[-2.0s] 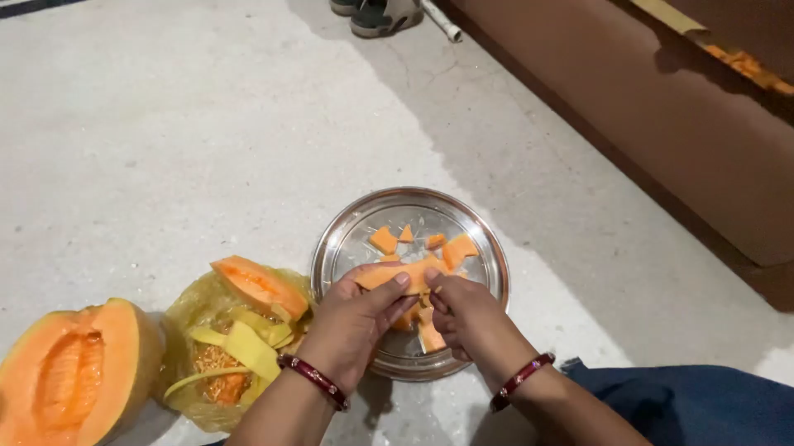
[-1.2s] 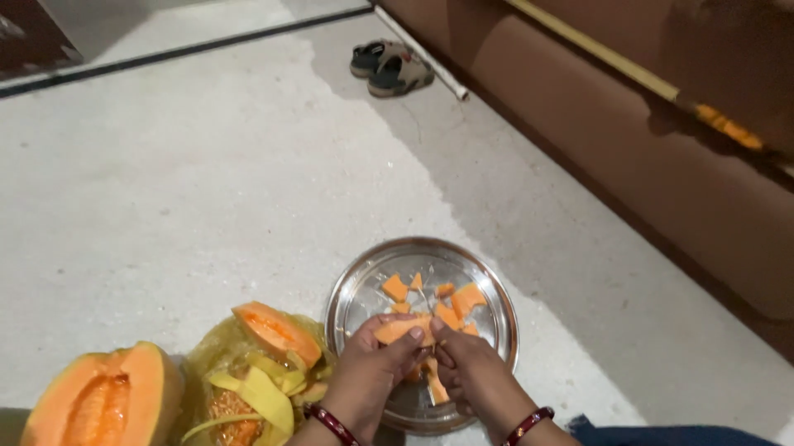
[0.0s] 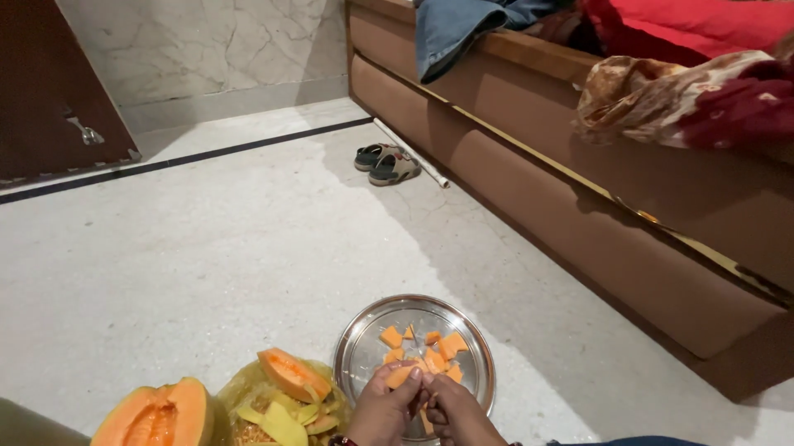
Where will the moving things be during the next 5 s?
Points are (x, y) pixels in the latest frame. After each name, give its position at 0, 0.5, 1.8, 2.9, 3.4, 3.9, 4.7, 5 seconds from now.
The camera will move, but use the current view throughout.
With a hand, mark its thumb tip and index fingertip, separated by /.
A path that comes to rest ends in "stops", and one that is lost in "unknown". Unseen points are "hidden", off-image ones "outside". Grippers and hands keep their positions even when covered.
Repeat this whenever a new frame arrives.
knife with green handle: (423, 365) (418, 357) (437, 345) (437, 343) (440, 363) (435, 349) (437, 351) (434, 356)
peeled melon slice: (407, 373) (405, 373) (411, 345) (420, 345) (405, 351) hidden hidden hidden
left hand: (414, 371)/(413, 363) (415, 367)/(413, 361) (414, 341)/(413, 337) (420, 348)/(418, 344) (409, 357)/(402, 350) (394, 404)/(369, 382) (388, 409)/(377, 393) (373, 396)/(366, 393)
right hand: (428, 372)/(426, 397) (430, 370)/(414, 383) (434, 354)/(437, 378) (446, 349)/(441, 378) (447, 356)/(455, 392) (445, 355)/(443, 392) (445, 357)/(446, 390) (438, 364)/(442, 391)

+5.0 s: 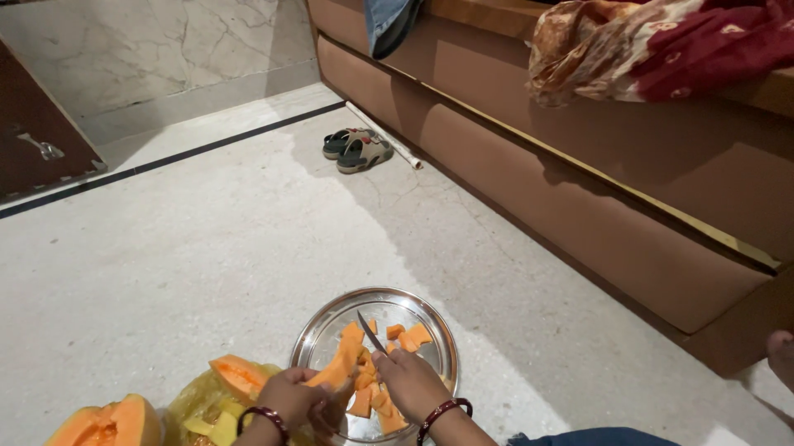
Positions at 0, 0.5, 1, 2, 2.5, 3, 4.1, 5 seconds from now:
knife with green handle: (377, 344) (361, 345) (364, 344) (363, 346) (359, 346) (357, 344) (355, 346) (367, 359)
long peeled melon slice: (335, 369) (327, 386) (329, 374) (331, 370) (333, 366) (334, 368) stops
left hand: (327, 386)/(323, 384) (316, 393)/(314, 390) (316, 374)/(320, 372) (318, 371)/(323, 369) (321, 371)/(326, 369) (329, 372)/(334, 370) (336, 370)/(345, 367) (338, 370)/(351, 366)
right hand: (378, 352)/(388, 380) (368, 355)/(382, 390) (366, 353)/(386, 393) (367, 352)/(390, 394) (364, 356)/(392, 401) (363, 358)/(389, 403) (357, 362)/(389, 403) (356, 367)/(384, 400)

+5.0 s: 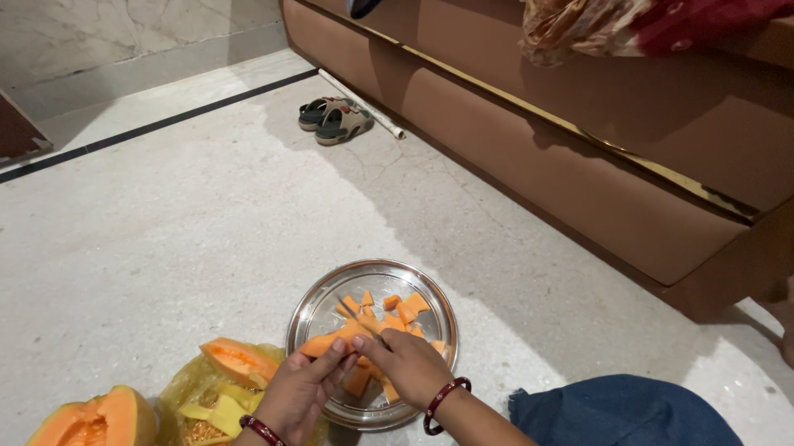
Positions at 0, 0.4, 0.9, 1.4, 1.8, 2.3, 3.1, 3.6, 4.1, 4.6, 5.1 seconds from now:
knife with green handle: (367, 330) (352, 323) (350, 323) (351, 319) (349, 325) (349, 323) (345, 335) (347, 330) (366, 343) (384, 331) (371, 332)
long peeled melon slice: (337, 341) (338, 341) (344, 339) (346, 337) (346, 340) (351, 338) (352, 343) (355, 345) hidden hidden hidden
left hand: (337, 343)/(349, 338) (340, 341)/(350, 340) (342, 342)/(349, 337) (343, 342)/(351, 337) (346, 343)/(353, 338) (345, 344)/(354, 337) (346, 345)/(349, 344) (349, 341)/(346, 342) (351, 348)/(349, 343) (349, 363)/(350, 335) (220, 368)/(231, 346)
right hand: (357, 338)/(386, 368) (362, 333)/(390, 368) (357, 341)/(379, 369) (361, 337)/(381, 366) (364, 335)/(383, 367) (362, 342)/(382, 368) (363, 350)/(368, 373) (367, 345)/(376, 370) (380, 338)/(389, 381) (376, 348)/(392, 346) (370, 343)/(373, 345)

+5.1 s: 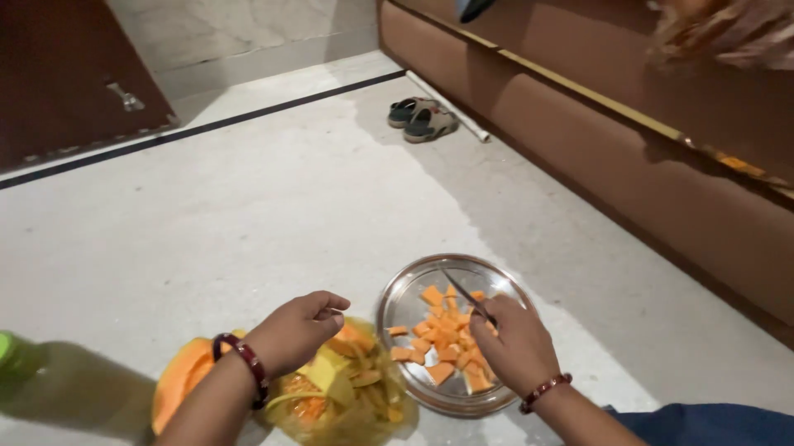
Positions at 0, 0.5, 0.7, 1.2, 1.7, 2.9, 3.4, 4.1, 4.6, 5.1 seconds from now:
knife with green handle: (479, 308) (377, 317) (378, 321) (380, 313) (365, 316) (336, 280) (335, 287) (338, 299) (337, 311) (337, 322)
melon wedge: (347, 333) (350, 326) (351, 328) (343, 317) (316, 322) (332, 335) stops
left hand: (343, 320)/(346, 305) (316, 294)/(297, 303) (317, 286)/(308, 304) (295, 272)/(310, 288) (262, 288)/(292, 288) (308, 303)/(337, 298) (309, 304)/(337, 301) (311, 302)/(339, 300) (298, 301)/(329, 305) (300, 296)/(327, 305)
right hand: (478, 318)/(480, 321) (383, 342)/(387, 327) (382, 352)/(385, 333) (381, 354)/(376, 325) (351, 374)/(354, 346) (343, 287)/(355, 291) (344, 294)/(358, 301) (349, 307)/(361, 314) (350, 321)/(360, 327) (350, 331)/(356, 336)

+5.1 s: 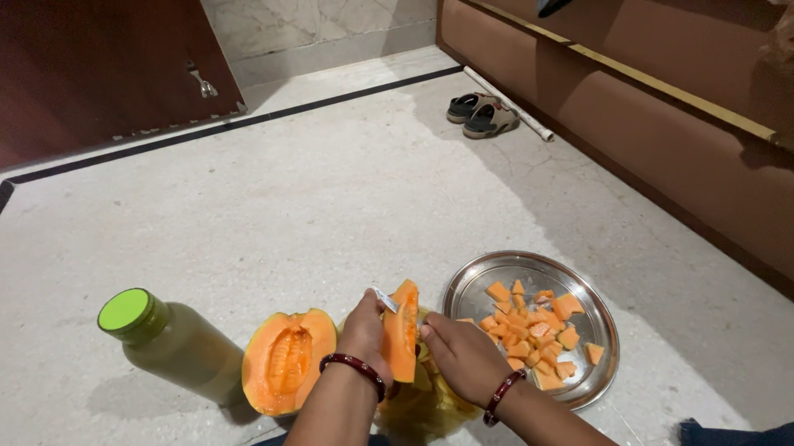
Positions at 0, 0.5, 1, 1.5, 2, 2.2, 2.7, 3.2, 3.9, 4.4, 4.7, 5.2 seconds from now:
knife with green handle: (409, 318) (406, 326) (399, 343) (397, 367) (424, 354) (423, 331) (434, 316) (443, 318) (445, 312) (445, 295) (449, 287) (452, 293)
melon wedge: (401, 332) (400, 333) (394, 330) (384, 331) (378, 327) (383, 330) (397, 341) (392, 334) (404, 320) (394, 325) (406, 340) (411, 344)
left hand: (370, 290)/(395, 301) (364, 289)/(398, 295) (356, 280)/(398, 295) (339, 266)/(394, 294) (330, 264)/(387, 294) (340, 263)/(392, 292) (365, 267)/(406, 302) (356, 266)/(400, 298) (365, 271)/(398, 283) (405, 311)/(415, 305) (419, 323)/(432, 322) (423, 317)/(437, 326)
right hand: (425, 328)/(427, 335) (422, 340)/(430, 352) (414, 357)/(421, 373) (408, 370)/(421, 392) (436, 359)/(442, 382) (432, 341)/(439, 369) (402, 333)/(438, 346) (418, 341)/(443, 349) (421, 350)/(424, 335) (426, 331)/(430, 326) (435, 332)/(455, 317) (434, 328)/(464, 317)

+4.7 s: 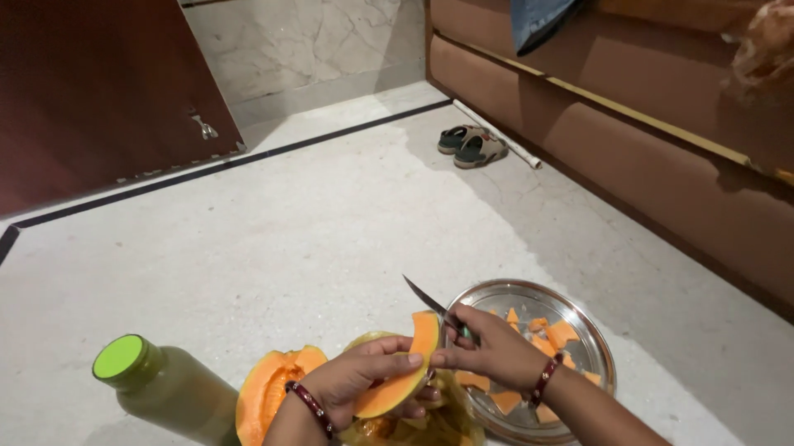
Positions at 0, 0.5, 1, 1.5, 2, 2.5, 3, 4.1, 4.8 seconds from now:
knife with green handle: (445, 313) (448, 319) (446, 318) (424, 330) (420, 338) (408, 359) (393, 375) (442, 406) (440, 362)
melon wedge: (404, 369) (410, 372) (409, 374) (406, 371) (404, 366) (399, 363) (388, 354) (381, 349) (379, 343)
left hand: (416, 351)/(430, 349) (420, 345)/(435, 354) (419, 344)/(435, 357) (413, 335)/(426, 355) (407, 339)/(422, 354) (404, 330)/(417, 356) (379, 326)/(398, 330) (366, 324)/(385, 327) (363, 308)/(390, 328)
right hand: (433, 359)/(453, 343) (432, 356)/(462, 343) (431, 360)/(448, 345) (430, 346)/(445, 355) (426, 359)/(441, 365) (407, 384)/(423, 372) (393, 397)/(410, 392) (447, 397)/(453, 435) (443, 361)/(448, 394)

